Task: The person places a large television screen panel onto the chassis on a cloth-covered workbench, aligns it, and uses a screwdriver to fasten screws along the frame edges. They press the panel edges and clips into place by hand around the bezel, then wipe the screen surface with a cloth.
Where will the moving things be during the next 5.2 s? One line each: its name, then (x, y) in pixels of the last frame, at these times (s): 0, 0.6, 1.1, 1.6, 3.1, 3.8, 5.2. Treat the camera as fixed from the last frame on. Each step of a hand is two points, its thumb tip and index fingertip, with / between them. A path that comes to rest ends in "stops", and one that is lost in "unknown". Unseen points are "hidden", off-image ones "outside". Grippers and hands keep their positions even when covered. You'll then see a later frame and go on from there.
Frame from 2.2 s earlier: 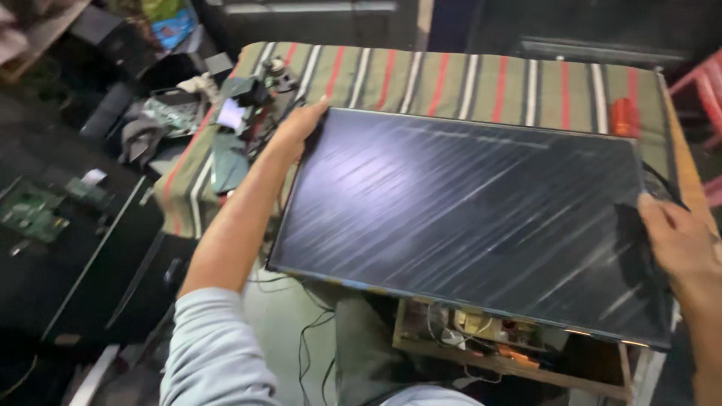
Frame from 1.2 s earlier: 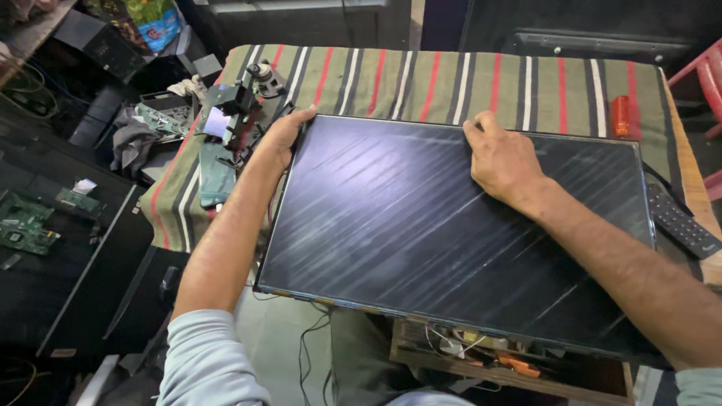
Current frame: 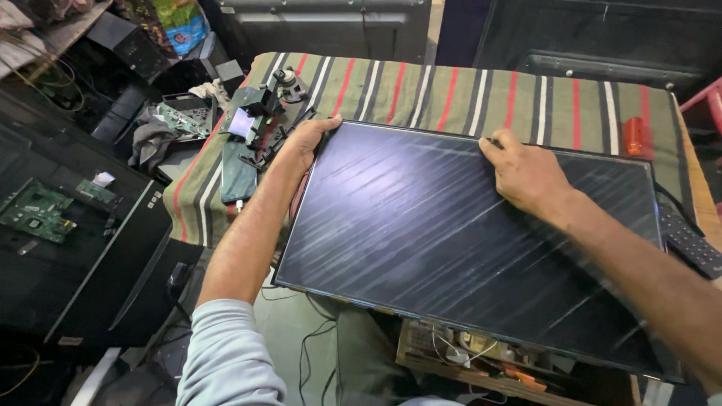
large black television screen panel: (474, 237) (466, 233) (473, 234) (474, 230) (488, 240) (437, 214) (470, 210)
small red-handled screwdriver: hidden hidden hidden hidden (500, 380) (567, 257) (488, 120)
left hand: (345, 113)/(347, 123) (349, 116)/(353, 127) (352, 110)/(346, 111) (481, 127)/(467, 125) (497, 141)/(473, 146) (386, 106)/(380, 116) (373, 242)/(384, 238)
right hand: (502, 162)/(488, 140) (660, 169)/(653, 193) (674, 187)/(663, 214) outside (498, 336)/(495, 351) (583, 203)/(565, 221) (442, 113)/(452, 135)

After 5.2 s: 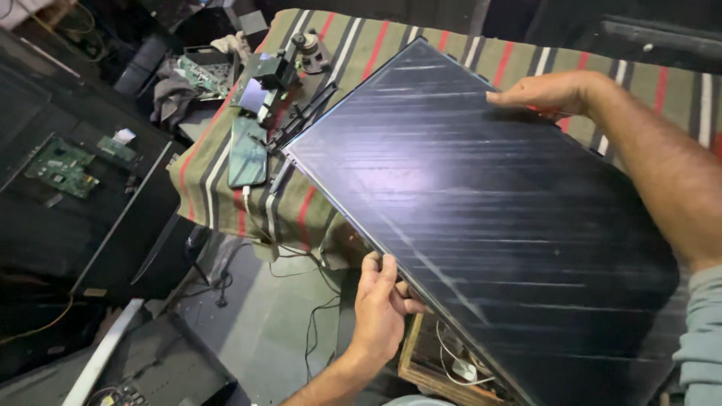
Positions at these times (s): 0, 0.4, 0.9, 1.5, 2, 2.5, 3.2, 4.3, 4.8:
large black television screen panel: (508, 226) (503, 225) (495, 232) (506, 230) (502, 196) (554, 225) (538, 216) (512, 193) (469, 206)
small red-handled screwdriver: (546, 113) hidden hidden hidden hidden hidden hidden hidden (433, 229)
left hand: (386, 257)/(399, 251) (386, 250)/(395, 235) (396, 241)/(407, 237) (419, 267)/(424, 267) (439, 261)/(448, 272) (479, 281)/(493, 290) (608, 344)/(622, 354) (622, 310)/(630, 313) (261, 249)/(267, 229)
right hand: (487, 100)/(495, 126) (511, 95)/(525, 112) (720, 286)/(686, 295) outside/(698, 326) outside/(705, 264) outside outside outside (403, 240)/(412, 229)

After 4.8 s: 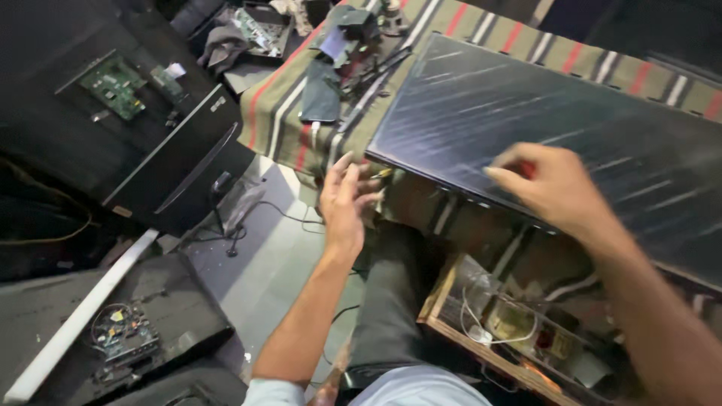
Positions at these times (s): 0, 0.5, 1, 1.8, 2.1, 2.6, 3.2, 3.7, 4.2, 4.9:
large black television screen panel: (570, 152) (525, 141) (517, 143) (511, 140) (508, 137) (507, 137) (509, 140) (513, 141) (515, 131) (515, 131)
small red-handled screwdriver: (527, 170) (392, 132) (387, 131) hidden hidden hidden hidden (414, 133) (400, 181) (403, 201)
left hand: (355, 169)/(357, 155) (351, 153)/(363, 138) (351, 153)/(362, 138) (349, 151)/(361, 138) (348, 150)/(361, 139) (348, 151)/(360, 140) (350, 150)/(361, 139) (347, 146)/(358, 137) (378, 207)/(388, 202) (361, 186)/(366, 197)
right hand: (497, 176)/(502, 171) (367, 145)/(380, 143) (362, 144)/(378, 143) (363, 137)/(370, 133) (356, 142)/(364, 137) (355, 144)/(363, 138) (356, 149)/(364, 145) (392, 117)/(391, 122) (424, 140)/(420, 132) (392, 192)/(390, 180)

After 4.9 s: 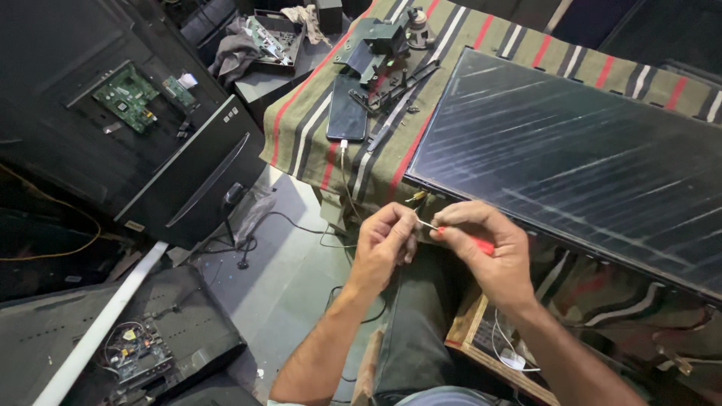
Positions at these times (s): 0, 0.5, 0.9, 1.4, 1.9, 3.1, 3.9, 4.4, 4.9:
large black television screen panel: (596, 167) (596, 167) (584, 160) (573, 157) stops
small red-handled screwdriver: (465, 239) (454, 223) (440, 201) (436, 203) (434, 209) (435, 206) (432, 204) (426, 215) (432, 203)
left hand: (410, 218)/(415, 229) (399, 188)/(407, 189) (399, 178)/(404, 159) (403, 180)/(406, 161) (403, 180)/(405, 162) (402, 179)/(405, 162) stops
right hand: (452, 229)/(449, 216) (434, 215)/(436, 198) (425, 198)/(422, 180) (423, 202)/(419, 185) (421, 206)/(415, 186) (423, 205)/(418, 186) (419, 202)/(413, 184) (414, 211)/(408, 186) (419, 201)/(415, 185)

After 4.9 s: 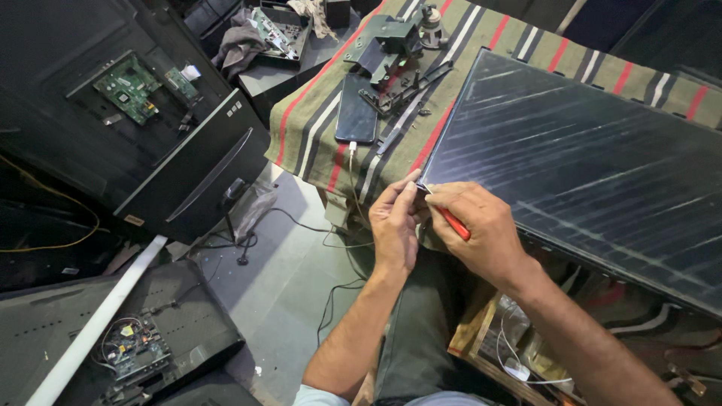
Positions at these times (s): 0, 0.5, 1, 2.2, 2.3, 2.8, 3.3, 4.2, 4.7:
large black television screen panel: (607, 178) (604, 177) (605, 177) (606, 174) (603, 172) (603, 177) (613, 180) (669, 189) (720, 203)
small red-handled screwdriver: (449, 218) (450, 218) (445, 228) (460, 212) (460, 213) (450, 231) (486, 204) outside outside
left hand: (411, 187)/(418, 173) (409, 186)/(416, 174) (408, 193)/(414, 179) (412, 187)/(418, 176) (411, 187)/(417, 177) (411, 188)/(417, 177) (421, 184)/(417, 172) (452, 188)/(426, 152) (633, 289)/(656, 263)
right hand: (435, 215)/(432, 198) (433, 214)/(431, 198) (430, 222)/(427, 205) (445, 211)/(439, 197) (444, 213)/(438, 198) (436, 222)/(431, 203) (464, 196)/(461, 187) (700, 320)/(715, 303) (719, 337)/outside

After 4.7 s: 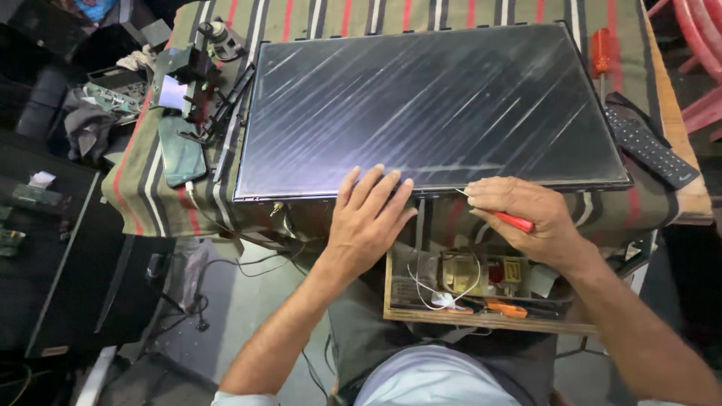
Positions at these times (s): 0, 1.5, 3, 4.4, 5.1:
large black television screen panel: (423, 111) (449, 118) (474, 115) (440, 112) (472, 114)
small red-handled screwdriver: (502, 214) (720, 215) (708, 213) (696, 213) (716, 211)
left hand: (408, 209)/(406, 182) (578, 209)/(600, 172) (598, 201)/(647, 172) (593, 211)/(618, 182) (602, 205)/(646, 177)
right hand: (478, 216)/(474, 202) (702, 192)/(691, 186) (687, 198)/(682, 192) (668, 204)/(659, 206) (691, 199)/(682, 196)

